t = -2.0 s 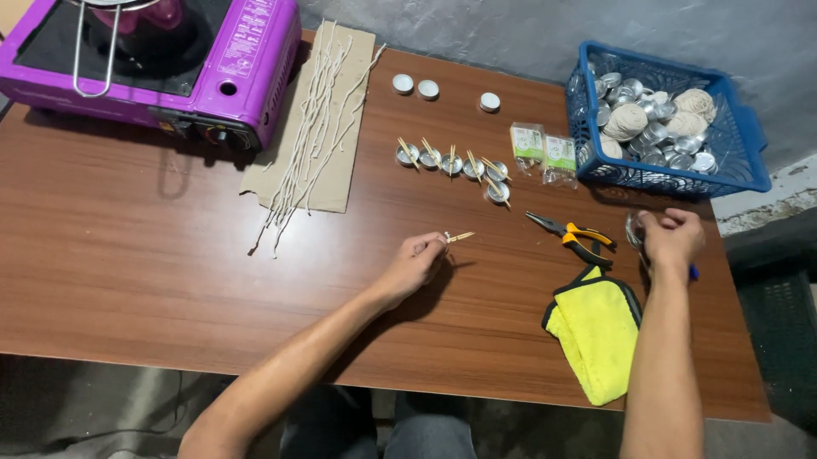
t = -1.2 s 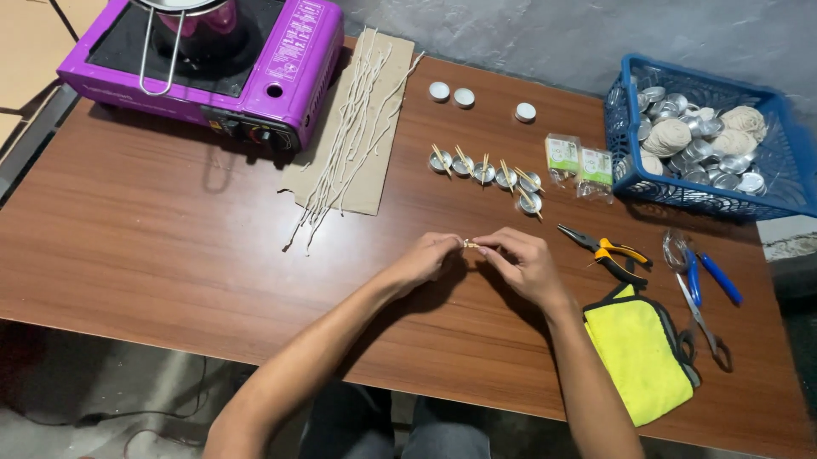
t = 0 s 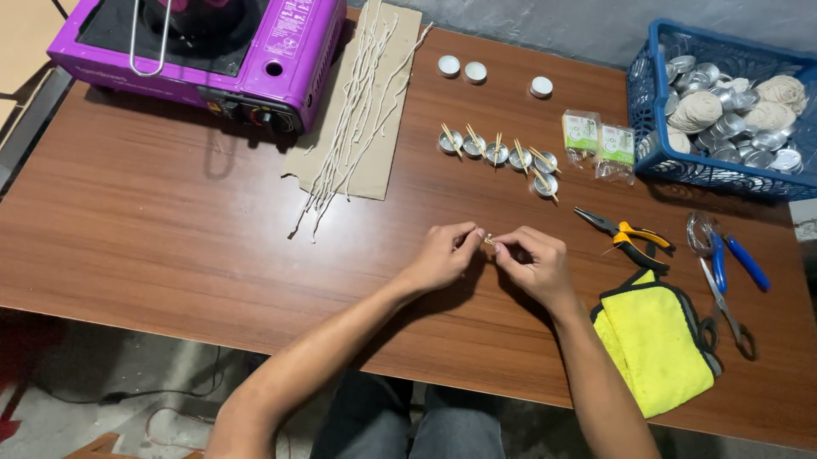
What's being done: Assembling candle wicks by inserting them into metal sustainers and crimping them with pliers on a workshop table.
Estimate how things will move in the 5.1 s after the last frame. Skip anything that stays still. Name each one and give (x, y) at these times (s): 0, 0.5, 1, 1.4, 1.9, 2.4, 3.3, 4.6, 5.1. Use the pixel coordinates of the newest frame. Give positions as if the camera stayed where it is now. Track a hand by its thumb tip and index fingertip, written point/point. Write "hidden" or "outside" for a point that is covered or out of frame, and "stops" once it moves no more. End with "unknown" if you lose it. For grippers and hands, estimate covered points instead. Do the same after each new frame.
yellow and black needle-nose pliers: (622, 233) (622, 233) (622, 233) (622, 233) (622, 233) (622, 233) (622, 233) (622, 233) (584, 270)
right hand: (493, 243)/(491, 243) (491, 243)/(493, 245) (491, 243)/(488, 240) (490, 243)/(489, 243) (490, 242)/(491, 243) (498, 238)/(492, 237) (615, 268)/(612, 249) (618, 252)/(634, 225) (596, 279)/(585, 298)

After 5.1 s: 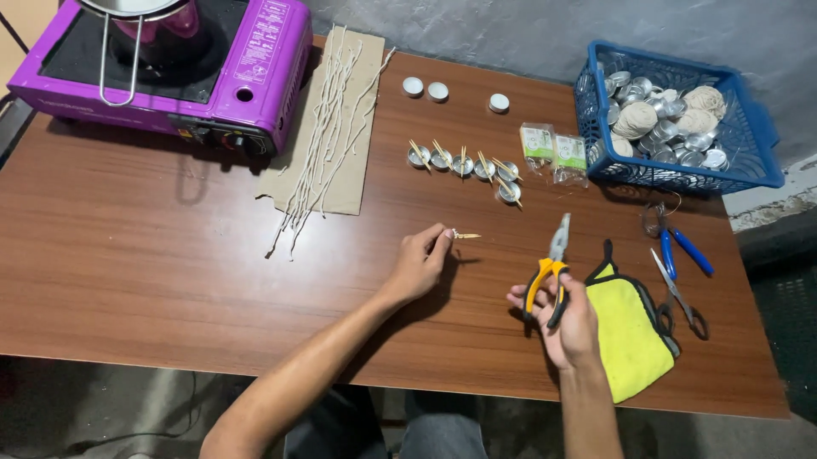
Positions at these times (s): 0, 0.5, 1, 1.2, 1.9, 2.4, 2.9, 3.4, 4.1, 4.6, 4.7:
yellow and black needle-nose pliers: (551, 266) (486, 294) (476, 288) (475, 288) (472, 288) (471, 287) (475, 287) (473, 289) (526, 268) (528, 245) (523, 251)
right hand: (564, 275)/(556, 293) (504, 301)/(493, 324) (489, 294)/(466, 305) (489, 294)/(465, 309) (478, 295)/(469, 308) (479, 296)/(471, 313) (485, 296)/(470, 310) (477, 295)/(460, 304) (536, 278)/(524, 292) (514, 260)/(535, 259) (507, 267)/(530, 261)

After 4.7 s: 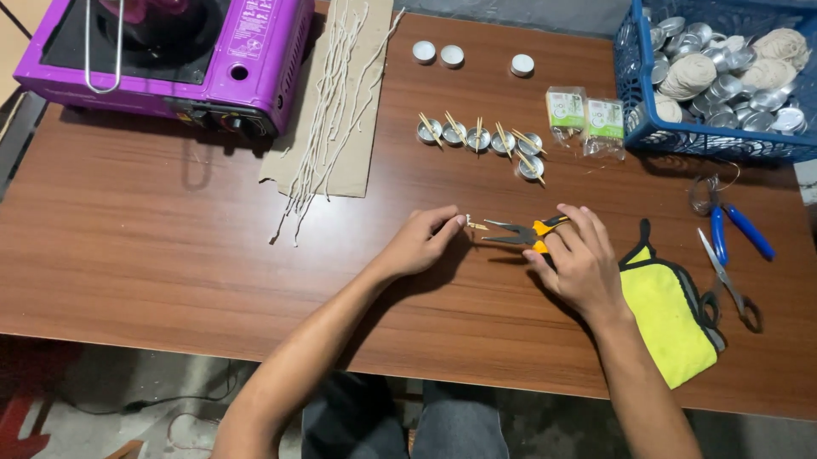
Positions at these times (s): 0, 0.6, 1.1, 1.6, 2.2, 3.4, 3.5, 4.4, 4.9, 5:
left hand: (460, 219)/(450, 237) (466, 223)/(456, 243) (470, 221)/(459, 245) (467, 222)/(456, 245) (474, 223)/(464, 247) (475, 226)/(469, 245) (474, 228)/(469, 245) (465, 220)/(464, 235) (475, 233)/(467, 245) (472, 231)/(464, 243)
right hand: (523, 253)/(549, 246) (520, 255)/(544, 254) (521, 256)/(544, 256) (524, 257)/(556, 258) (512, 258)/(539, 233) (520, 253)/(540, 227) (523, 252)/(545, 226) (521, 252)/(541, 243) (500, 234)/(498, 222) (488, 239)/(482, 229)

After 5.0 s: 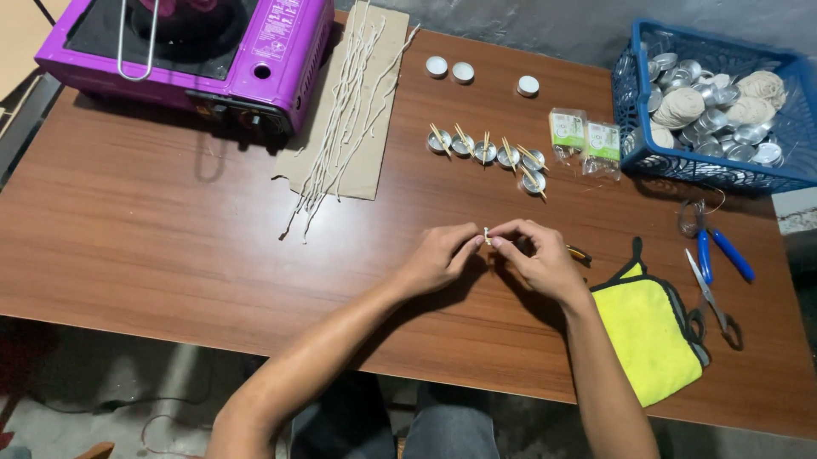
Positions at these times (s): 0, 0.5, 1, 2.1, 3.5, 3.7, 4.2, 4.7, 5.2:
wooden toothpick holder with wick: (486, 237) (485, 237) (485, 241) (494, 242) (486, 233) (481, 227) (480, 218) stops
yellow and black needle-nose pliers: (543, 245) (543, 245) (543, 245) (543, 245) (539, 253) (538, 252) (552, 244) (550, 253) (560, 254)
left hand: (480, 239)/(471, 250) (480, 235)/(475, 254) (484, 236)/(473, 262) (470, 252)/(481, 243) (474, 236)/(481, 232) (471, 230)/(479, 227) (466, 224)/(474, 221) stops
right hand: (494, 247)/(489, 237) (487, 243)/(481, 239) (486, 245)/(484, 242) (501, 245)/(496, 245) (515, 262)/(538, 242) (519, 262)/(544, 252) (539, 247)/(561, 261) (548, 250)/(539, 265) (563, 262)/(554, 292)

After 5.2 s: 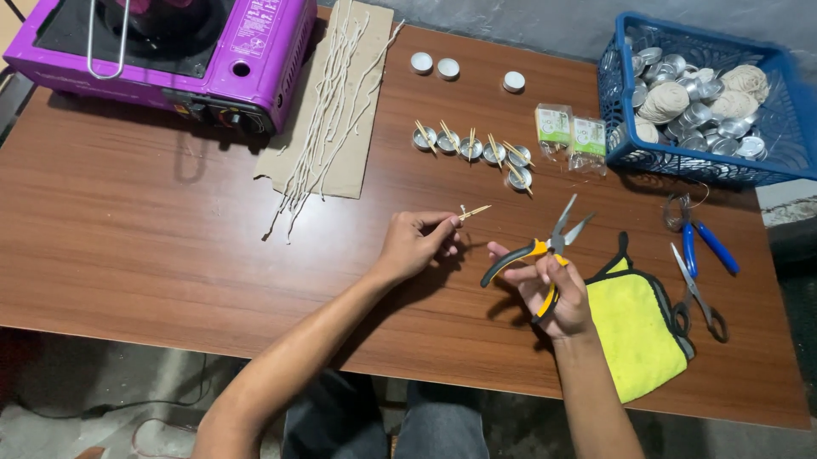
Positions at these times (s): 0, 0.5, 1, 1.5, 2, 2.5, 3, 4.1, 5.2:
wooden toothpick holder with wick: (468, 214) (467, 212) (467, 217) (473, 224) (477, 228) stops
yellow and black needle-nose pliers: (548, 250) (578, 237) (514, 264) (499, 274) (498, 272) (499, 274) (500, 272) (501, 269) (506, 267)
left hand: (455, 221)/(463, 217) (452, 219)/(460, 218) (453, 222)/(461, 220) (459, 229)/(467, 227) (462, 234)/(471, 230) stops
right hand: (551, 258)/(542, 288) (591, 247)/(579, 277) (529, 263)/(532, 287) (500, 277)/(506, 305) (497, 274)/(506, 308) (496, 277)/(501, 306) (487, 279)/(510, 288) (494, 280)/(490, 290) (504, 279)/(485, 293)

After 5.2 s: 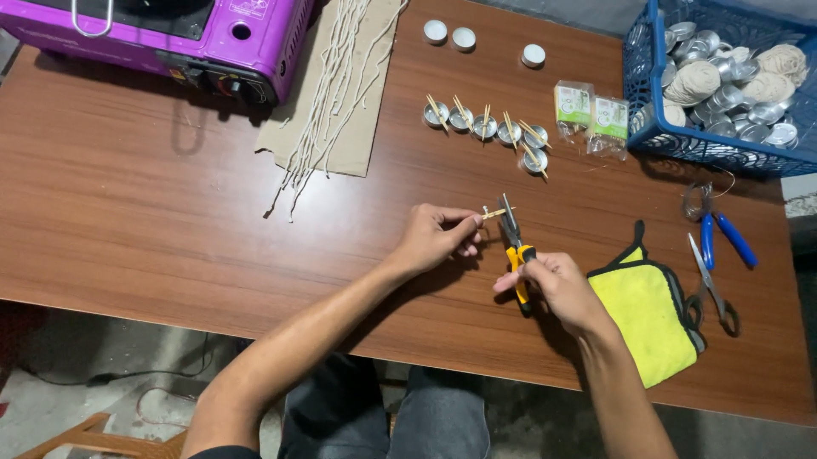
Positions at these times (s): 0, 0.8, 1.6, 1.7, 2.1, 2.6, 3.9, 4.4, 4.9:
yellow and black needle-nose pliers: (520, 254) (509, 261) (509, 259) (515, 257) (559, 240) (592, 220) stops
left hand: (478, 221)/(487, 218) (480, 223)/(489, 219) (477, 218)/(486, 214) (475, 217)/(485, 213) (468, 211)/(477, 209) (470, 217)/(477, 217) (462, 203)/(467, 212) (469, 209)/(473, 218) (473, 207)/(476, 219)
right hand: (517, 266)/(496, 280) (507, 274)/(510, 269) (505, 275)/(511, 271) (514, 270)/(517, 272) (552, 254)/(561, 255) (573, 224)/(599, 231) (556, 192)/(558, 182) (738, 113)/(754, 121) (712, 109)/(730, 142)

